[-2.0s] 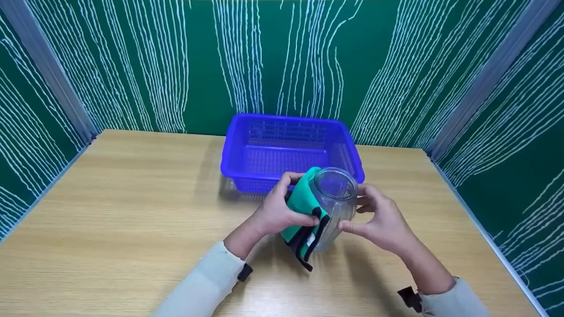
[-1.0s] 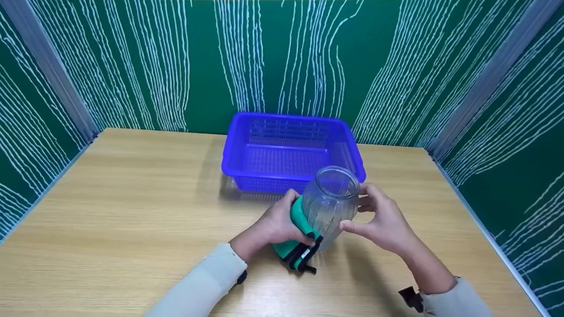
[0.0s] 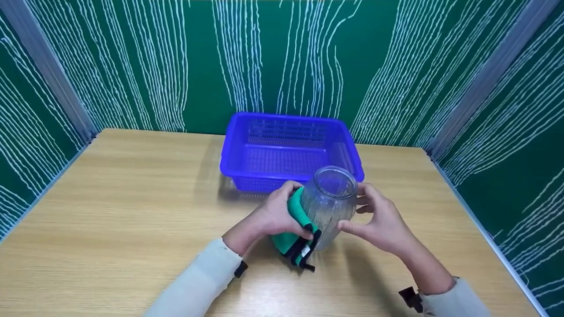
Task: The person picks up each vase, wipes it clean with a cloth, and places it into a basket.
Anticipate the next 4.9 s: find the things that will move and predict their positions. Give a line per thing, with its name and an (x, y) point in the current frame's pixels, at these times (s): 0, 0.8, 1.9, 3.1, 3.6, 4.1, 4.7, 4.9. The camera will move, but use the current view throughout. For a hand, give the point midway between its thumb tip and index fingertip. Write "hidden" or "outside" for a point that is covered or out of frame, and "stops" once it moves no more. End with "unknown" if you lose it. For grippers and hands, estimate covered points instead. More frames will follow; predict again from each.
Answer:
green cloth with black trim: (297, 229) (300, 201) (299, 214) (291, 235) (291, 236) (293, 224) (297, 205) (302, 207)
left hand: (320, 210) (324, 180) (321, 197) (315, 219) (313, 219) (313, 203) (320, 180) (324, 181)

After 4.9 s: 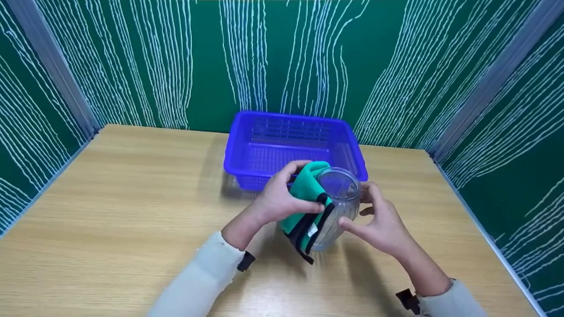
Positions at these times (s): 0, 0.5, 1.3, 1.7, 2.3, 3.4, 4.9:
green cloth with black trim: (307, 207) (306, 211) (300, 224) (297, 235) (294, 238) (303, 203) (301, 221)
left hand: (329, 181) (329, 187) (322, 208) (320, 217) (319, 219) (327, 181) (326, 200)

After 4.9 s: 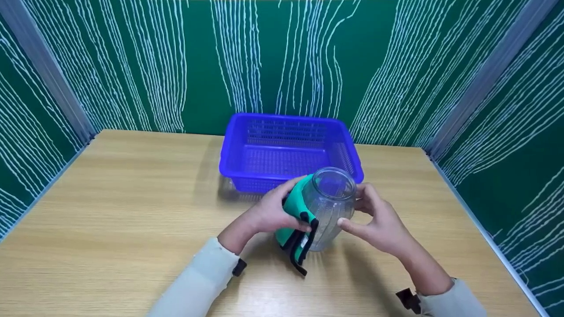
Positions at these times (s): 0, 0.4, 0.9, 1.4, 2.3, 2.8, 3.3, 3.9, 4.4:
green cloth with black trim: (297, 222) (294, 230) (291, 238) (293, 231) (299, 207) (302, 212) (300, 217) (298, 225) (293, 236)
left hand: (321, 200) (320, 212) (318, 220) (317, 210) (320, 182) (326, 188) (322, 197) (321, 205) (318, 219)

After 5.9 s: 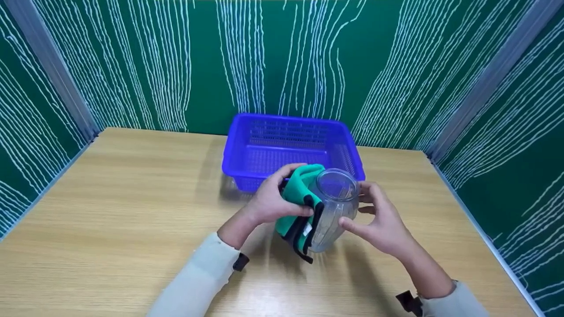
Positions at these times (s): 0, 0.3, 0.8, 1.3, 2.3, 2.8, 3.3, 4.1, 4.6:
green cloth with black trim: (300, 209) (302, 211) (305, 213) (301, 219) (295, 237) (293, 235) (299, 217) (304, 214) (301, 220)
left hand: (321, 186) (325, 187) (329, 189) (326, 199) (320, 220) (319, 216) (322, 195) (332, 192) (326, 202)

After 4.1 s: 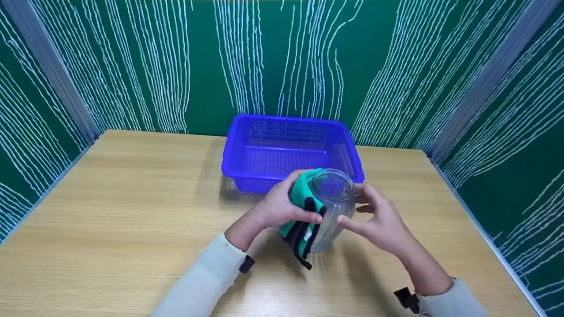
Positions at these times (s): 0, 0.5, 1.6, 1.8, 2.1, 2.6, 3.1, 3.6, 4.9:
green cloth with black trim: (302, 214) (300, 220) (292, 237) (291, 238) (293, 230) (295, 210) (298, 210) (292, 220) (289, 228)
left hand: (330, 192) (325, 202) (320, 220) (318, 219) (316, 209) (317, 185) (323, 187) (318, 200) (314, 207)

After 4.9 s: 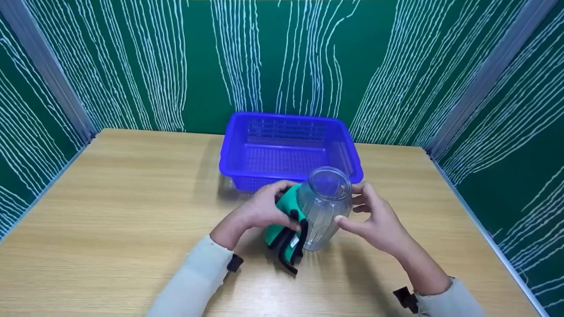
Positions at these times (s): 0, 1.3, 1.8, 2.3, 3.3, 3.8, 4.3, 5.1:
green cloth with black trim: (287, 227) (296, 214) (293, 220) (288, 233) (285, 242) (285, 242) (286, 238) (293, 209)
left hand: (313, 206) (321, 191) (318, 197) (314, 213) (312, 223) (311, 224) (313, 214) (314, 183)

